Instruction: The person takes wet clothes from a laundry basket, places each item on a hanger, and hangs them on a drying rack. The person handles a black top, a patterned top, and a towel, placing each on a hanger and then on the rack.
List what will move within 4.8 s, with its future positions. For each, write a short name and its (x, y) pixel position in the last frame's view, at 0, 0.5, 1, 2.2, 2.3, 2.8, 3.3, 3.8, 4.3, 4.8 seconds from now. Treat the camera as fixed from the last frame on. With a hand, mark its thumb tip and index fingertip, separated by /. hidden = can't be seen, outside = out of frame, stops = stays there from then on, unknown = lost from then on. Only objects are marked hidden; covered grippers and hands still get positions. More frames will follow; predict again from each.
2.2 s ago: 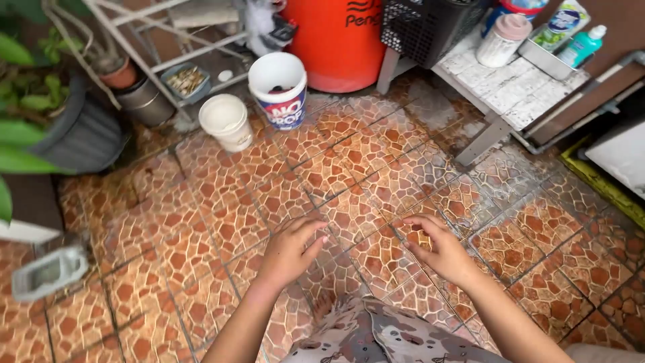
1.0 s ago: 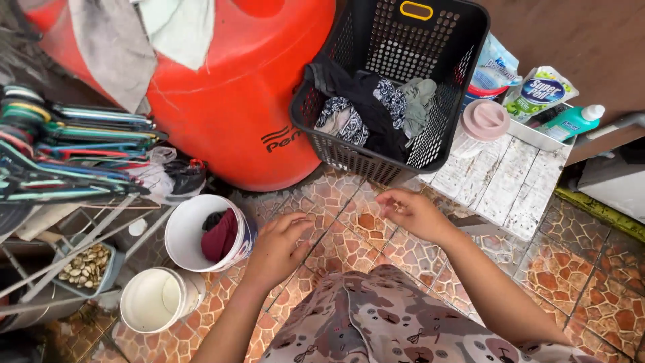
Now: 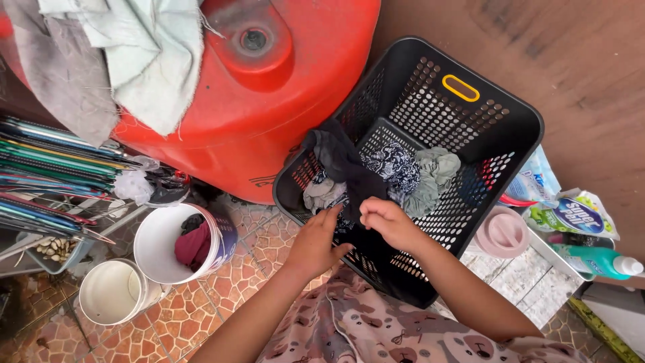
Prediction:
black top: (350, 173) (192, 245) outside outside outside outside outside outside outside outside
left hand: (349, 247)/(341, 205) (148, 246)/(162, 220) outside outside outside outside outside outside outside outside
right hand: (364, 220)/(365, 227) (263, 273)/(257, 218) outside outside outside (109, 348)/(113, 341) (141, 354)/(121, 323) (211, 334)/(164, 320) (147, 312)/(130, 321) (173, 323)/(158, 322)

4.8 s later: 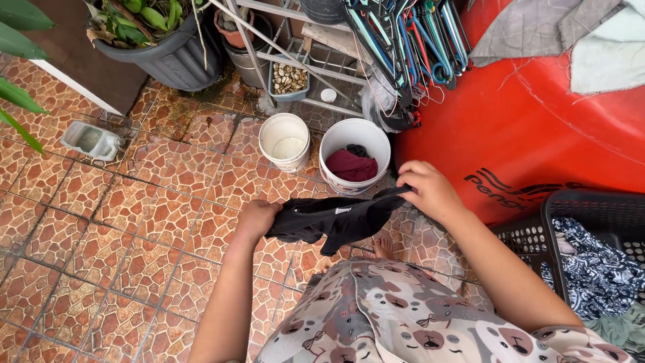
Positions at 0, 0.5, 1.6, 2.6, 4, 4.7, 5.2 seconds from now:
black top: (335, 221) (348, 205) (350, 198) (355, 115) (328, 108) (361, 85) (421, 125)
white wire hanger: hidden hidden hidden hidden (419, 56) (482, 136) (535, 127)
left hand: (282, 206)/(278, 211) (288, 195)/(294, 198) (305, 167)/(311, 170) (339, 103)/(344, 107) (320, 90)/(325, 95) (366, 80)/(367, 82) (422, 101)/(425, 100)
right hand: (401, 195)/(400, 185) (416, 165)/(402, 176) (428, 175)/(432, 166) (383, 49)/(398, 36) (421, 56)/(418, 45) (516, 140)/(505, 133) (584, 127)/(573, 122)

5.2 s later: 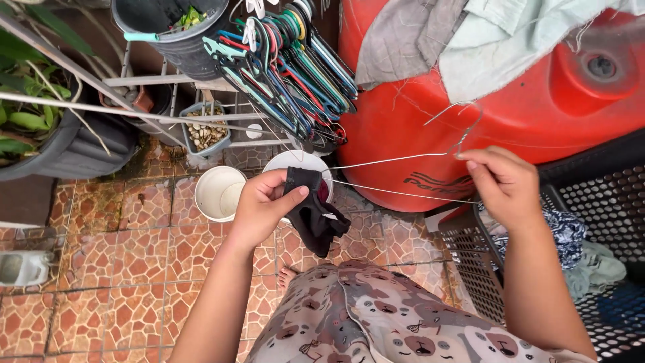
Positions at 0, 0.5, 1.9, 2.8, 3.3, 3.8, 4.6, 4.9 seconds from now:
black top: (314, 214) (337, 229) (229, 320) (199, 353) (201, 342) (172, 348) outside (67, 362)
white wire hanger: (428, 169) (431, 186) (230, 255) (164, 287) (172, 298) (151, 304) (76, 337) (10, 322)
left hand: (306, 190)/(310, 185) (324, 209)/(323, 198) (143, 333)/(151, 310) outside/(106, 344) (126, 342)/(124, 348) (103, 346)/(108, 355) outside outside
right hand: (471, 161)/(460, 158) (463, 176)/(451, 174) (281, 312)/(284, 301) (240, 268)/(218, 251) (236, 256)/(230, 259) (202, 280)/(181, 262) (81, 314)/(82, 316) (8, 300)/(12, 303)

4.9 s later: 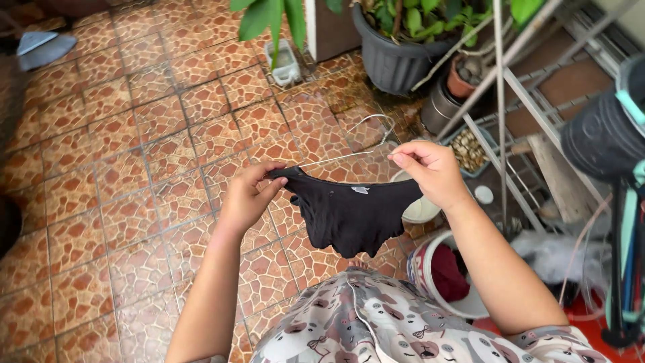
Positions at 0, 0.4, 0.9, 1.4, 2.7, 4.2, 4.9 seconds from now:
black top: (348, 212) (294, 180) (142, 228) outside outside outside outside
white wire hanger: (369, 159) (282, 145) (73, 190) outside outside hidden hidden
left hand: (284, 182)/(283, 165) (220, 206)/(212, 191) (51, 241)/(35, 228) outside outside outside outside
right hand: (394, 155)/(391, 157) (297, 126)/(295, 131) (72, 169)/(71, 170) outside outside outside outside

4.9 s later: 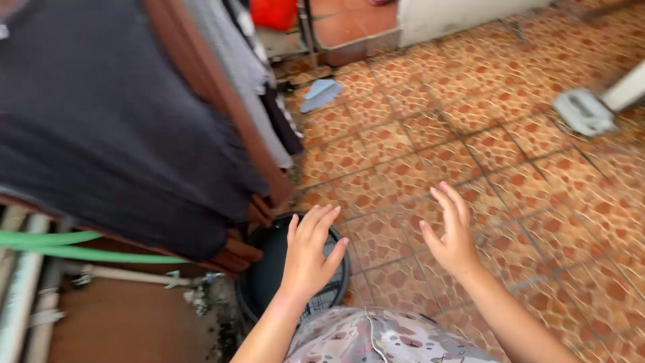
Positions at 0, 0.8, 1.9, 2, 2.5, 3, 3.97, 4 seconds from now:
left hand: (345, 240)/(338, 209) outside outside outside outside unknown
right hand: (423, 223)/(430, 191) outside outside outside unknown

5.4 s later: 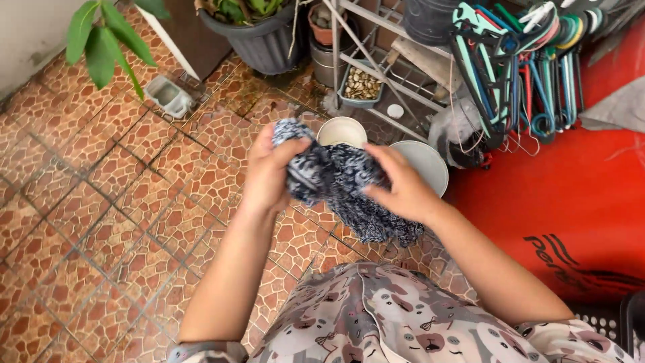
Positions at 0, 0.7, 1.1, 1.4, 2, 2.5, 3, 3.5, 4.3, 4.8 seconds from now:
navy and white patterned top: (343, 184) (361, 196) (404, 172) (454, 166) (429, 179) (431, 175) (418, 174) (428, 184) (354, 199) (356, 200)
black plastic hanger: hidden hidden hidden hidden hidden hidden (515, 70) (472, 125) (465, 165) (446, 160)
left hand: (309, 142)/(297, 125) (383, 250)/(376, 218) (426, 218)/(406, 204) (433, 221)/(421, 187) (396, 126)/(403, 128) (459, 111)/(455, 124) (438, 128)/(439, 138) (453, 145)/(453, 155) (366, 152)/(359, 163) (383, 160)/(375, 138)
right hand: (370, 190)/(364, 148) (432, 146)/(426, 150) (447, 143)/(442, 152) (513, 138)/(508, 149) (517, 152)/(515, 161) (490, 99)/(513, 87) (521, 97)/(519, 97) (486, 157)/(482, 155) (514, 167)/(496, 177) (483, 161)/(470, 175)

